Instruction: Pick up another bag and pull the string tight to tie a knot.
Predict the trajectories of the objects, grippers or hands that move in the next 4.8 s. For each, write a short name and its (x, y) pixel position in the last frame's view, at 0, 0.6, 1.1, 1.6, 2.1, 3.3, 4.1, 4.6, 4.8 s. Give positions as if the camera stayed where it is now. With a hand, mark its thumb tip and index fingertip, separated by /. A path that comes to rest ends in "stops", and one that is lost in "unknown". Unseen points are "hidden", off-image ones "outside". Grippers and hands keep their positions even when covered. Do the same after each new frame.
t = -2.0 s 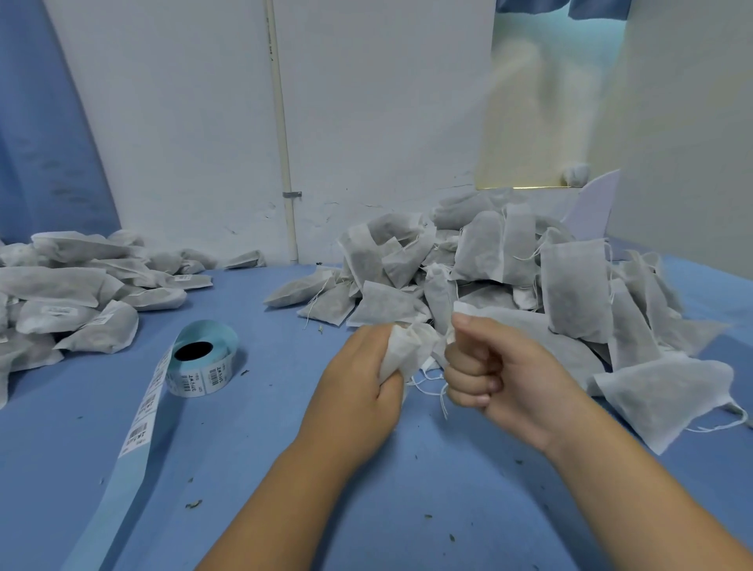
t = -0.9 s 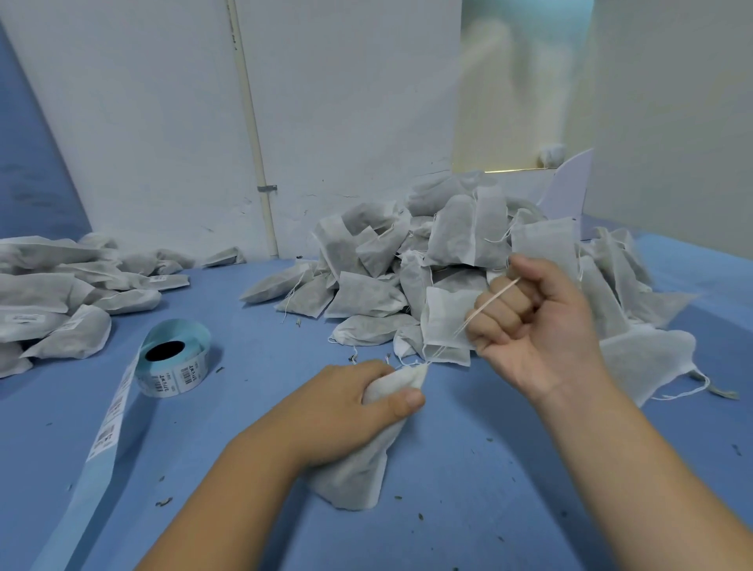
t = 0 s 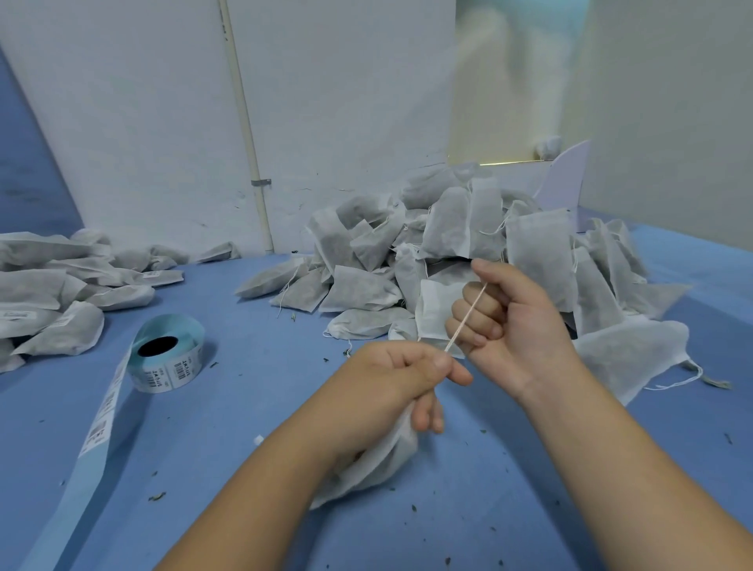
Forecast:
white drawstring herb bag: (374, 461) (345, 479) (335, 453) (316, 480) (331, 459) (331, 482) (326, 474) (334, 470) (335, 471)
left hand: (453, 355)/(469, 384) (391, 301)/(408, 333) (341, 291)/(369, 283) (407, 344)/(400, 370) (392, 333)/(395, 353) (390, 348)/(389, 378) (400, 349)/(393, 360) (383, 321)/(388, 348) (386, 316)/(386, 351)
right hand: (470, 265)/(509, 301) (440, 276)/(465, 308) (390, 315)/(404, 325) (401, 329)/(405, 329) (400, 318)/(395, 314) (406, 364)/(394, 371) (410, 365)/(409, 371) (397, 331)/(394, 329) (384, 338)/(386, 328)

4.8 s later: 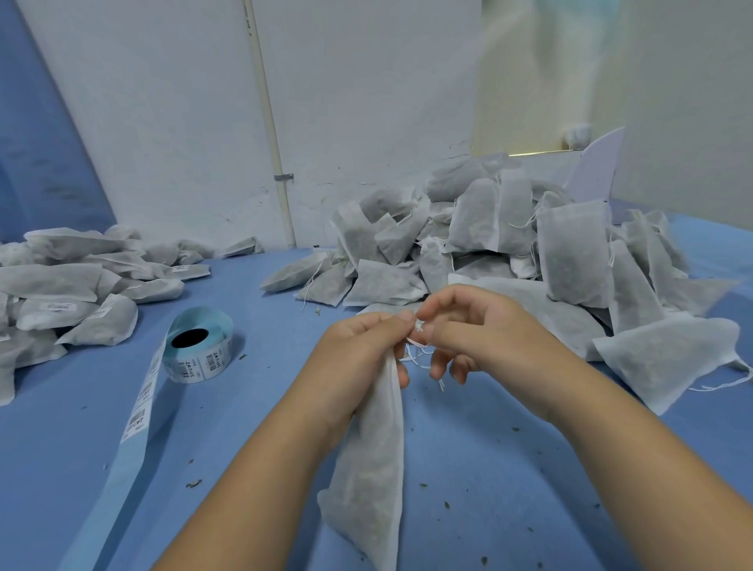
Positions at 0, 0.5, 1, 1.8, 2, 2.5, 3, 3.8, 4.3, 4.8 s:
white drawstring herb bag: (368, 465) (372, 470) (374, 469) (373, 475) (372, 476) (377, 480) (383, 476) (384, 477) (380, 467) (377, 455)
left hand: (418, 310)/(419, 346) (419, 306)/(418, 353) (423, 340)/(425, 357) (418, 332)/(421, 364) (422, 331)/(428, 366) (432, 353)/(429, 370) (430, 347)/(426, 366) (419, 350)/(416, 376) (399, 338)/(418, 358) (396, 352)/(406, 371)
right hand: (416, 333)/(417, 323) (419, 344)/(407, 339) (423, 337)/(407, 341) (423, 349)/(418, 362) (423, 354)/(417, 363) (423, 352)/(419, 361) (423, 344)/(416, 347) (421, 353)/(424, 361) (442, 335)/(443, 345) (468, 322)/(466, 331)

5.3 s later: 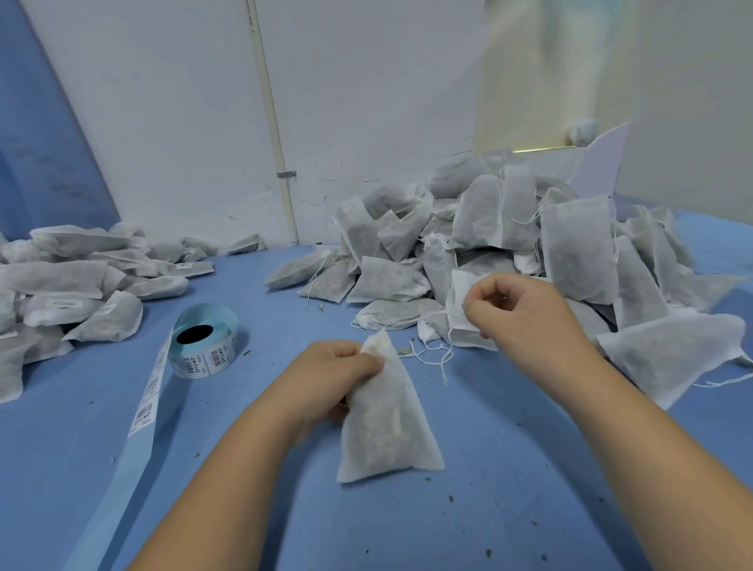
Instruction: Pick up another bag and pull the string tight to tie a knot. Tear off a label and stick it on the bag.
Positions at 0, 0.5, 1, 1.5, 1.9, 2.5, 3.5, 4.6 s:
white drawstring herb bag: (386, 414) (376, 371) (379, 367) (382, 351) (366, 336) (211, 352) (78, 409) (104, 442)
white barcode label: (144, 417) (144, 417) (144, 417) (144, 417) (144, 417) hidden (139, 416) (149, 393)
blue label roll with trailing strip: (201, 346) (201, 346) (201, 346) (201, 346) (201, 346) (201, 346) (189, 347) (174, 343)
left hand: (379, 363)/(385, 379) (366, 318)/(364, 358) (378, 323)/(409, 340) (381, 320)/(411, 336) (376, 340)/(389, 338) (221, 356)/(237, 341) (59, 398)/(58, 361) (128, 407)/(127, 414)
right hand: (465, 306)/(465, 313) (396, 369)/(397, 373) (396, 379)/(388, 381) (406, 374)/(389, 360) (388, 385)/(364, 351) (233, 426)/(192, 376) (170, 411)/(158, 395) (179, 397)/(170, 391)

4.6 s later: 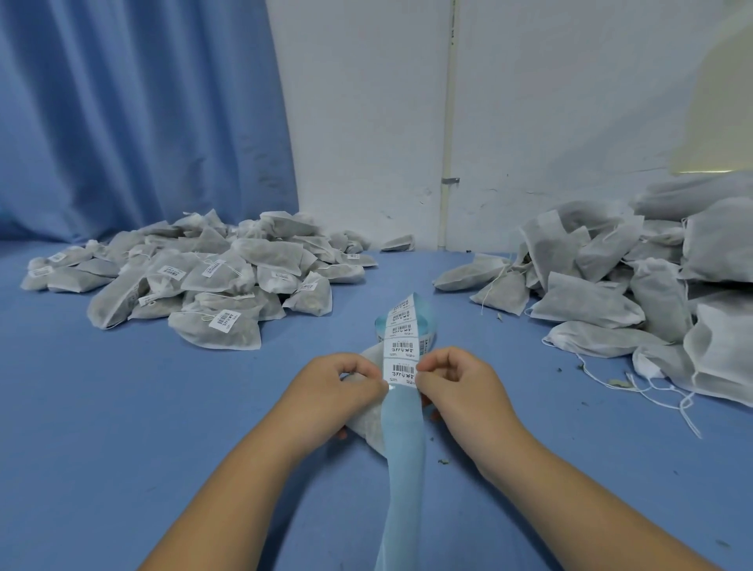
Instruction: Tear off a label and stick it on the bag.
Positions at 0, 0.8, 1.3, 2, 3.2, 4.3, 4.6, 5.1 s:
white drawstring herb bag: (367, 406) (378, 418) (381, 423) (372, 405) (331, 379) (592, 378) (598, 382) (600, 385)
white barcode label: (400, 372) (406, 376) (408, 377) (422, 371) (534, 390) (669, 368) (653, 381) (635, 383)
left hand: (385, 381)/(385, 387) (390, 390)/(397, 397) (392, 394)/(400, 399) (376, 383)/(385, 393) (331, 367)/(332, 382) (582, 380)/(595, 358) (592, 391)/(606, 366) (615, 402)/(614, 361)
right hand: (417, 381)/(414, 373) (396, 385)/(392, 386) (401, 389)/(402, 394) (440, 378)/(439, 387) (555, 395)/(551, 404) (679, 377)/(683, 387) (647, 382)/(661, 398) (625, 399)/(631, 401)

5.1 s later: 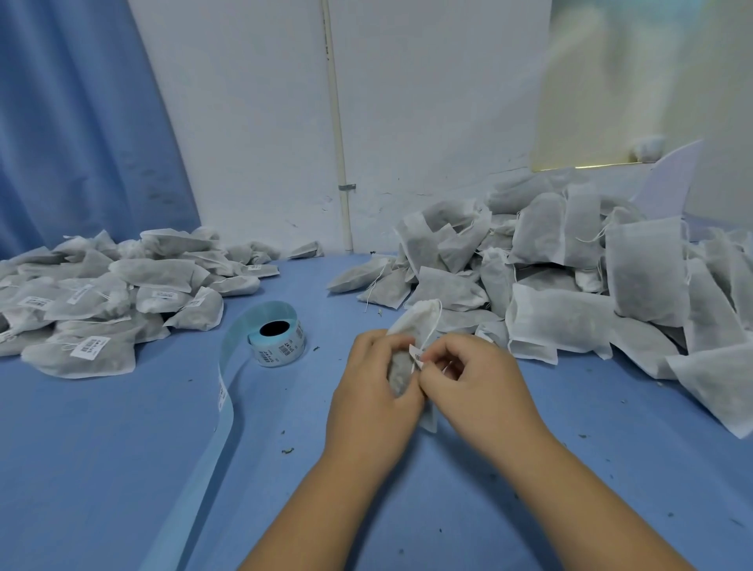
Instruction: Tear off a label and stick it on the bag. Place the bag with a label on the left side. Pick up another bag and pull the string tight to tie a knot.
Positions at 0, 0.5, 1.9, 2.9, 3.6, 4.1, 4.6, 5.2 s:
white drawstring herb bag: (409, 363) (402, 352) (411, 372) (333, 329) (213, 256) (218, 280) stops
white barcode label: (418, 357) (413, 358) (418, 374) (309, 316) (157, 236) hidden hidden hidden
left hand: (421, 375)/(419, 340) (409, 344)/(395, 330) (410, 354)/(412, 359) (294, 322)/(295, 306) (161, 326)/(169, 318) (172, 318)/(181, 305) (306, 300)/(319, 294) (429, 361)/(446, 351)
right hand: (423, 371)/(420, 372) (424, 377)/(388, 369) (414, 351)/(407, 362) (304, 332)/(296, 334) (184, 258)/(187, 258) (232, 292)/(228, 294) (353, 330)/(341, 324) (517, 349)/(507, 339)

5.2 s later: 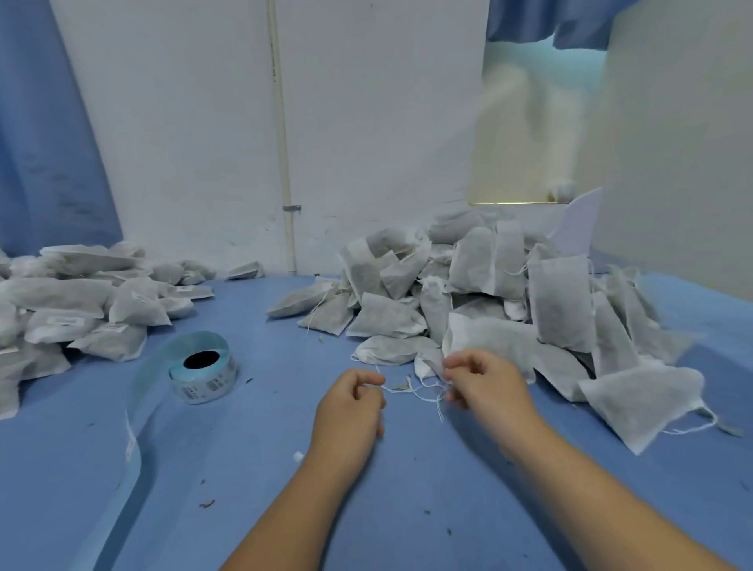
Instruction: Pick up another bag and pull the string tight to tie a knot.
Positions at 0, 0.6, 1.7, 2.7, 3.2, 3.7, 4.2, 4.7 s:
white drawstring herb bag: (494, 339) (490, 340) (385, 395) (361, 387) (360, 394) (373, 412) (368, 434) (394, 437)
left hand: (368, 392)/(384, 382) (372, 393)/(386, 381) (411, 394)/(387, 343) (356, 395)/(350, 319) (358, 414)/(364, 332) (374, 430)/(381, 343) (498, 408)/(454, 320) (417, 364)/(435, 399)
right hand: (452, 378)/(443, 368) (453, 361)/(468, 351) (406, 364)/(405, 365) (418, 389)/(421, 396) (445, 354)/(445, 356) (457, 340)/(453, 342) (450, 353)/(450, 357) (443, 357)/(446, 364)

